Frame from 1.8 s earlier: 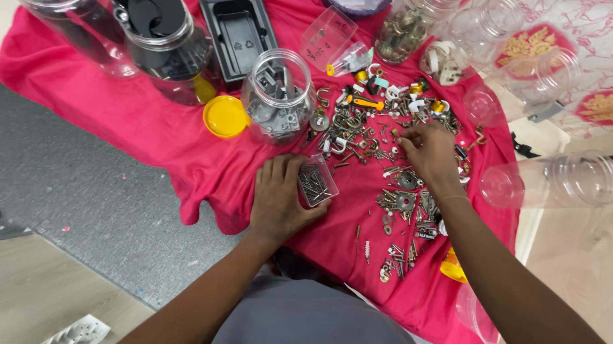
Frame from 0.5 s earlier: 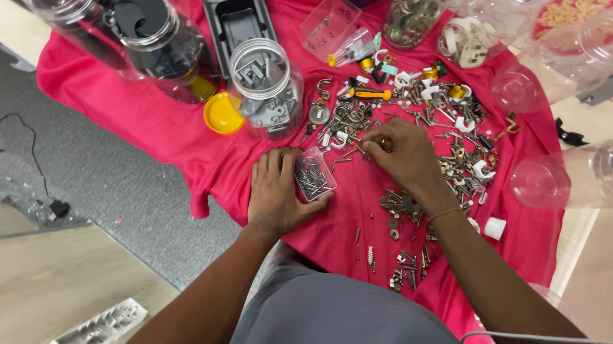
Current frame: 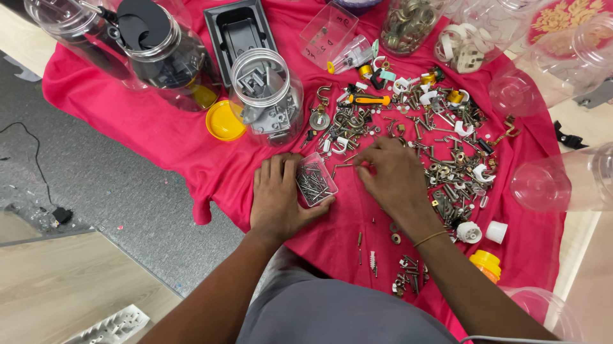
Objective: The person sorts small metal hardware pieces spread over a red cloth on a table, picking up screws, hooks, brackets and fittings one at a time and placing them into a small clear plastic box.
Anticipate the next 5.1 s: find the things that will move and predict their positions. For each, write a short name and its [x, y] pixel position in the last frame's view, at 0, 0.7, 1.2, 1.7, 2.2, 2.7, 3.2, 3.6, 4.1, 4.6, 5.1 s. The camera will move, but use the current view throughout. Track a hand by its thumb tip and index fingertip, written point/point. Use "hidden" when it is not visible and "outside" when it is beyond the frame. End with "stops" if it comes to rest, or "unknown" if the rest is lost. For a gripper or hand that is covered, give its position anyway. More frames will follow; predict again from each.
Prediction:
right hand: [363, 165]/[363, 160] [368, 166]/[372, 163] [363, 153]/[363, 147] [381, 138]/[387, 137] [334, 168]/[338, 164] [382, 133]/[389, 132] [331, 171]/[334, 164] [407, 127]/[415, 123] [422, 138]/[423, 126] [399, 128]/[405, 131] [395, 129]/[403, 129]

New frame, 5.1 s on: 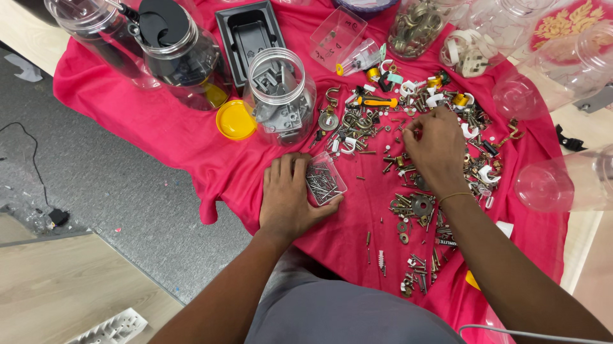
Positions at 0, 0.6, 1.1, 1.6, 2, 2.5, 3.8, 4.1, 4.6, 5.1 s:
white U-shaped cable clip: [349, 145] [349, 145] [349, 145] [349, 145] [349, 145] [349, 145] [349, 145] [351, 148] [387, 159] [392, 174]
orange and black screwdriver: [378, 101] [378, 101] [378, 101] [378, 101] [378, 101] [378, 101] [378, 101] [362, 96] [353, 101] [353, 101]
right hand: [407, 130]/[414, 131] [395, 140]/[399, 135] [435, 146]/[437, 142] [409, 130]/[418, 134] [352, 149]/[357, 149] [409, 128]/[416, 131] [387, 144]/[383, 134] [336, 151]/[343, 125] [390, 144]/[419, 119] [394, 159]/[391, 135]

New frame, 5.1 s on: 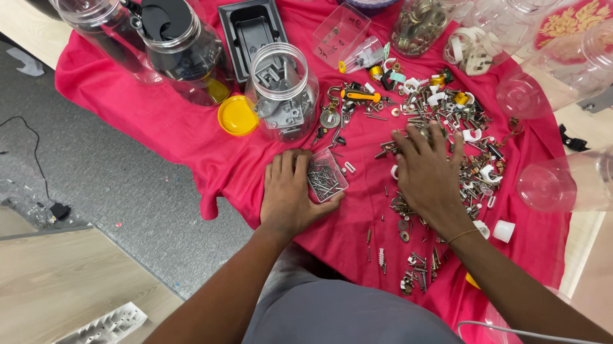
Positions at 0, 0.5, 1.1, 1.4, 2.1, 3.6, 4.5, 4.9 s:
right hand: [397, 157]/[394, 132] [349, 141]/[350, 133] [341, 148]/[345, 145] [340, 157]/[344, 155] [347, 173]/[356, 171] [343, 160]/[353, 161] [334, 158]/[337, 156] [341, 145]/[337, 135]

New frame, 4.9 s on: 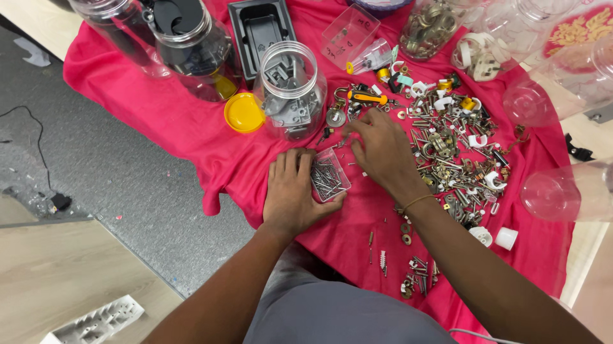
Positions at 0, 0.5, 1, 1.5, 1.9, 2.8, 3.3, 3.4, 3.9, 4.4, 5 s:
thin steel nail: [382, 118] [382, 118] [382, 118] [381, 118] [370, 134] hidden hidden hidden hidden hidden hidden
left hand: [345, 197]/[311, 152] [344, 196]/[313, 151] [344, 194]/[312, 150] [344, 195]/[313, 152] [344, 196]/[312, 151] [348, 194]/[318, 151] [349, 193]/[319, 150] [350, 193]/[320, 149] [351, 191]/[322, 149] stops
right hand: [350, 142]/[347, 132] [354, 153]/[362, 152] [364, 158]/[371, 157] [371, 130]/[379, 124] [369, 137]/[375, 136] [386, 135]/[397, 125] [440, 135]/[463, 121] [419, 123]/[451, 109] [429, 160]/[461, 139] [362, 182]/[378, 143] [433, 135]/[463, 118]

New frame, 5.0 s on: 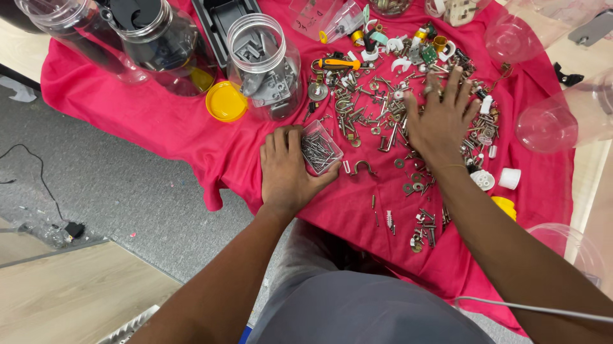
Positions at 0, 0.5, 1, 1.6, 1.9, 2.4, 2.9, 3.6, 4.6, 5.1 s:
right hand: [407, 95]/[435, 73] [378, 159]/[381, 123] [443, 97]/[452, 74] [401, 132]/[408, 127] [373, 126]/[377, 126] [335, 129]/[337, 125] [404, 130]/[405, 122] [410, 127]/[415, 125] [413, 136]/[417, 129] [421, 140]/[423, 134]

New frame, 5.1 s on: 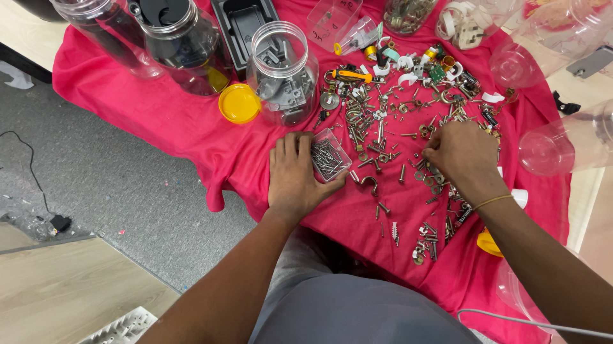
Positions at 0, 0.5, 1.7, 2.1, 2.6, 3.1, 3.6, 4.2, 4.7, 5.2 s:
right hand: [431, 155]/[433, 149] [447, 160]/[453, 154] [443, 157]/[450, 160] [431, 140]/[435, 143] [385, 139]/[389, 134] [399, 132]/[407, 132] [382, 122]/[383, 115] [393, 120]/[390, 99] [351, 143]/[356, 131] [460, 124]/[469, 123]

